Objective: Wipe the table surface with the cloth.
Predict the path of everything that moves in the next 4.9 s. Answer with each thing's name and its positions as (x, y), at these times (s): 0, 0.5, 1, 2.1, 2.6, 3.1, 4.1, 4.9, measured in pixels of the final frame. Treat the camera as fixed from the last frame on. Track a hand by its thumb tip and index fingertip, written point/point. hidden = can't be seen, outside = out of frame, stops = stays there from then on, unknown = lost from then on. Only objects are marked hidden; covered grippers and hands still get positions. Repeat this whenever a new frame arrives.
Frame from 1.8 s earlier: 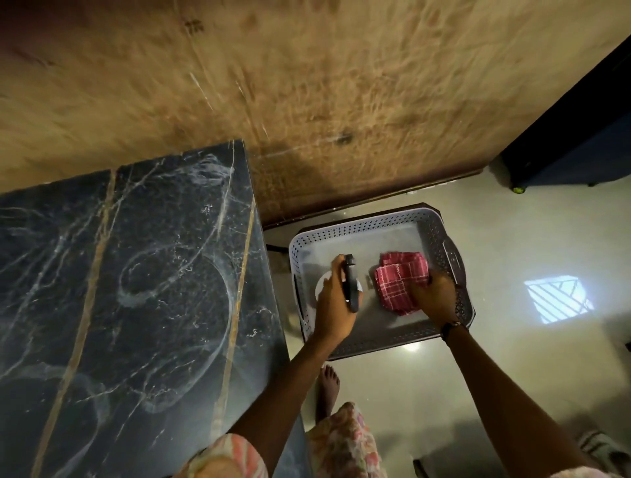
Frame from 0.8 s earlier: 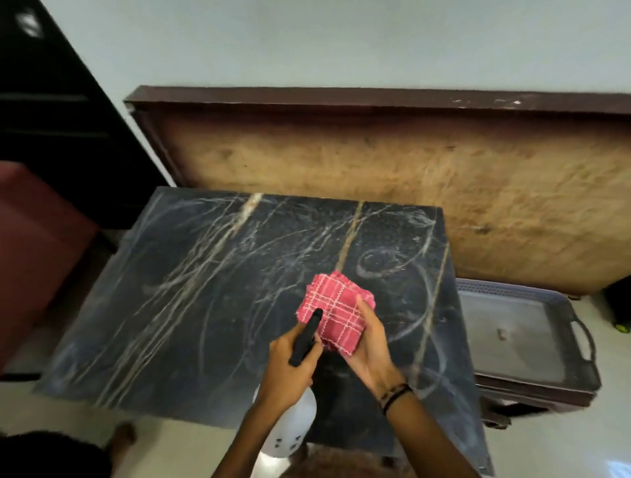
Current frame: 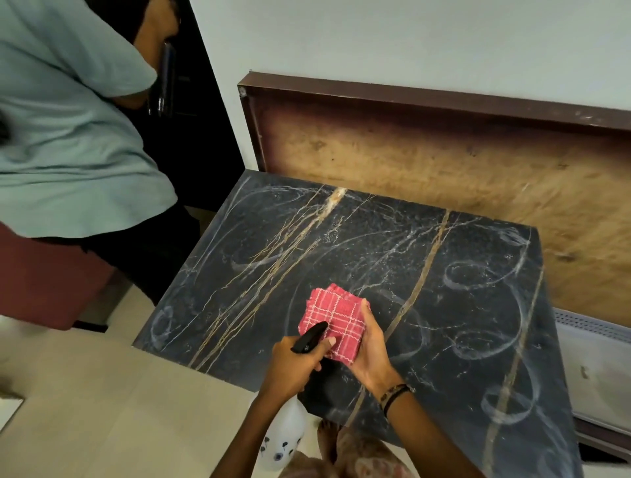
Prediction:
white spray bottle with black trigger: (287, 409) (289, 388) (253, 374) (132, 337) (123, 337) (115, 341) (134, 328) (146, 307)
red checked cloth: (333, 320) (335, 310) (312, 303) (238, 333) (220, 330) (212, 328) (193, 278) (206, 286)
left hand: (332, 337)/(324, 356) (338, 323)/(331, 336) (310, 317)/(298, 333) (166, 294)/(168, 309) (155, 292)/(157, 307) (147, 296)/(150, 312) (166, 285)/(159, 300) (173, 267)/(171, 280)
right hand: (362, 301)/(334, 305) (364, 290)/(333, 295) (340, 284)/(313, 287) (219, 352)/(237, 322) (208, 347)/(217, 319) (200, 348)/(206, 320) (171, 305)/(178, 285) (188, 310)/(190, 284)

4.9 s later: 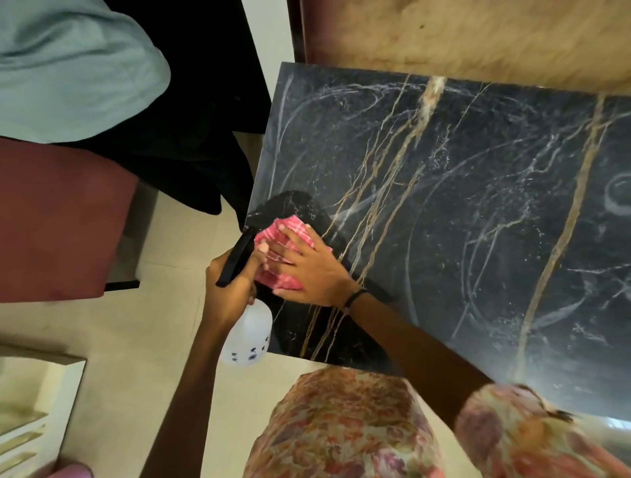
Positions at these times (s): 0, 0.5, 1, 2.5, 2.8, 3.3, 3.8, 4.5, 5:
white spray bottle with black trigger: (245, 314) (258, 256) (262, 243) (266, 186) (268, 184) (271, 184) (267, 181) (280, 196) (306, 208)
red checked cloth: (286, 252) (279, 188) (288, 164) (316, 133) (294, 98) (332, 79) (372, 81) (402, 81) (436, 93)
left hand: (258, 248)/(262, 268) (278, 195)/(281, 208) (277, 191)/(277, 212) (283, 143)/(289, 144) (286, 140)/(291, 136) (291, 142)/(298, 137) (285, 139)/(294, 133) (301, 158)/(311, 150) (330, 171)/(341, 162)
right hand: (275, 290)/(265, 254) (265, 229)/(263, 206) (269, 194)/(266, 164) (303, 164)/(301, 131) (279, 118)/(281, 97) (310, 99)/(318, 71) (350, 102)/(359, 74) (377, 98)/(388, 70) (410, 111)/(421, 84)

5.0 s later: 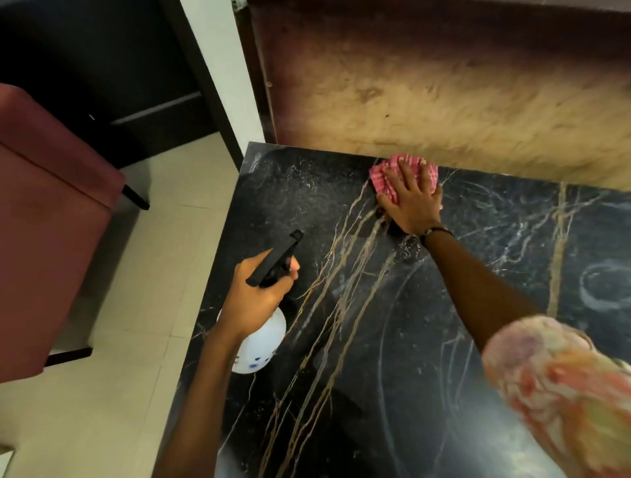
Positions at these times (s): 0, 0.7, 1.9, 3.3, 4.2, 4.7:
white spray bottle with black trigger: (258, 322) (274, 363) (260, 397) outside outside outside
red checked cloth: (403, 179) (385, 211) (333, 282) (354, 452) (378, 440) (443, 445)
left hand: (288, 275)/(299, 269) (298, 315)/(311, 307) (297, 343)/(306, 344) outside outside outside
right hand: (378, 196)/(389, 169) (357, 228)/(366, 199) (306, 308)/(316, 273) outside/(336, 446) outside/(356, 435) outside/(416, 436)

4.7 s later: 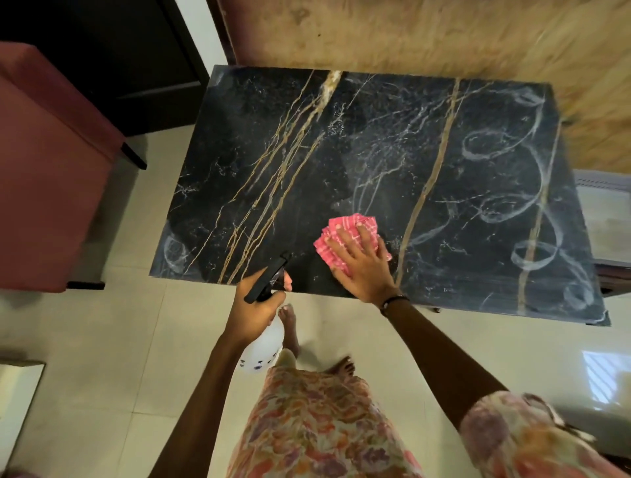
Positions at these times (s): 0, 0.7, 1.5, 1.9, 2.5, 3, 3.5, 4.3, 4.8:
white spray bottle with black trigger: (261, 330) (290, 287) (290, 221) (288, 211) (300, 190) (312, 171) (323, 150) (329, 126) (327, 127)
red checked cloth: (349, 241) (383, 265) (399, 211) (347, 202) (350, 172) (358, 134) (371, 105) (354, 95) (343, 80)
left hand: (281, 290)/(289, 285) (312, 252)/(322, 244) (315, 196)/(323, 188) (314, 189)/(322, 178) (323, 171)/(331, 161) (330, 150)/(338, 143) (342, 129)/(349, 123) (347, 103)/(353, 98) (345, 103)/(352, 97)
right hand: (334, 269)/(332, 240) (374, 297)/(367, 268) (388, 235)/(389, 210) (336, 229)/(330, 204) (334, 197)/(331, 175) (340, 154)/(344, 136) (353, 123)/(358, 104) (348, 119)/(345, 102) (328, 100)/(330, 79)

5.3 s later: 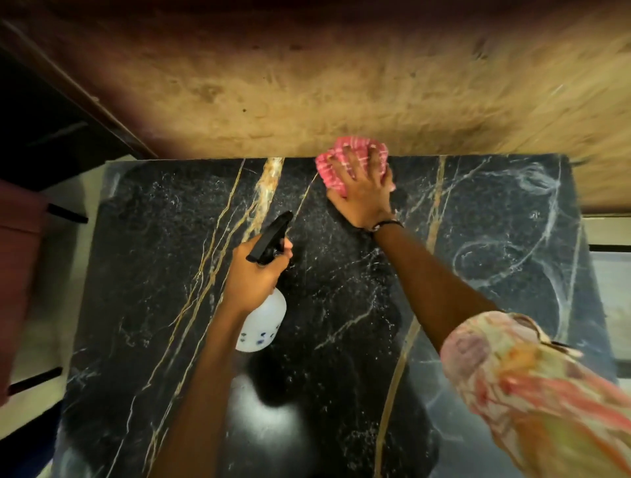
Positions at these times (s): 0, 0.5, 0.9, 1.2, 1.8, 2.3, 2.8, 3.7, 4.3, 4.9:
white spray bottle with black trigger: (259, 305) (308, 306) (363, 307) (373, 323) (372, 373) (386, 424) outside outside outside outside
red checked cloth: (351, 165) (408, 164) (435, 195) (417, 175) (425, 233) (424, 260) (452, 301) outside outside (456, 449)
left hand: (283, 252)/(292, 246) (341, 252)/(347, 252) (389, 253)/(401, 251) (400, 272)/(413, 267) (395, 318)/(408, 312) (409, 363)/(421, 359) (408, 440)/(422, 437) outside outside outside
right hand: (328, 191)/(335, 158) (383, 192)/(390, 156) (422, 229)/(421, 194) (395, 203)/(398, 170) (405, 265)/(404, 228) (400, 292)/(399, 255) (425, 333)/(425, 294) outside outside outside/(431, 438)

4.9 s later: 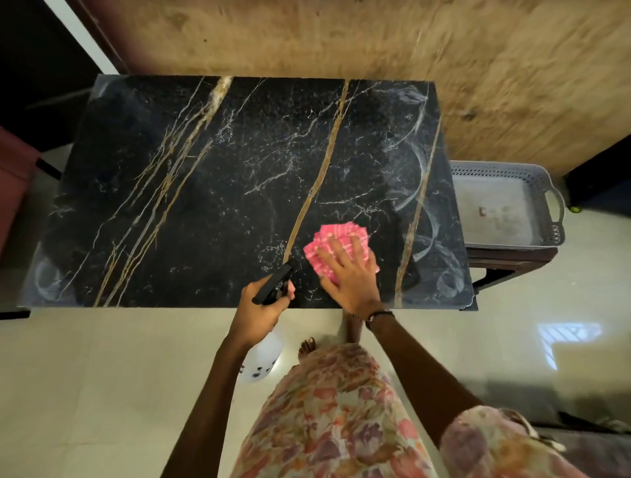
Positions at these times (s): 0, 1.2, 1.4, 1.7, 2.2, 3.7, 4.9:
white spray bottle with black trigger: (259, 341) (346, 285) (351, 273) (358, 256) (364, 236) (345, 134) (342, 132)
red checked cloth: (338, 250) (401, 221) (418, 241) (411, 188) (430, 175) (388, 122) (418, 114)
left hand: (286, 297)/(295, 292) (367, 254)/(377, 248) (373, 244)/(384, 236) (378, 229)/(390, 221) (381, 206)/(391, 199) (368, 112)/(376, 105) (363, 108)/(371, 101)
right hand: (322, 276)/(322, 247) (387, 248)/(386, 219) (411, 270)/(403, 244) (394, 210)/(395, 185) (412, 197)/(414, 172) (380, 145)/(376, 125) (397, 114)/(414, 104)

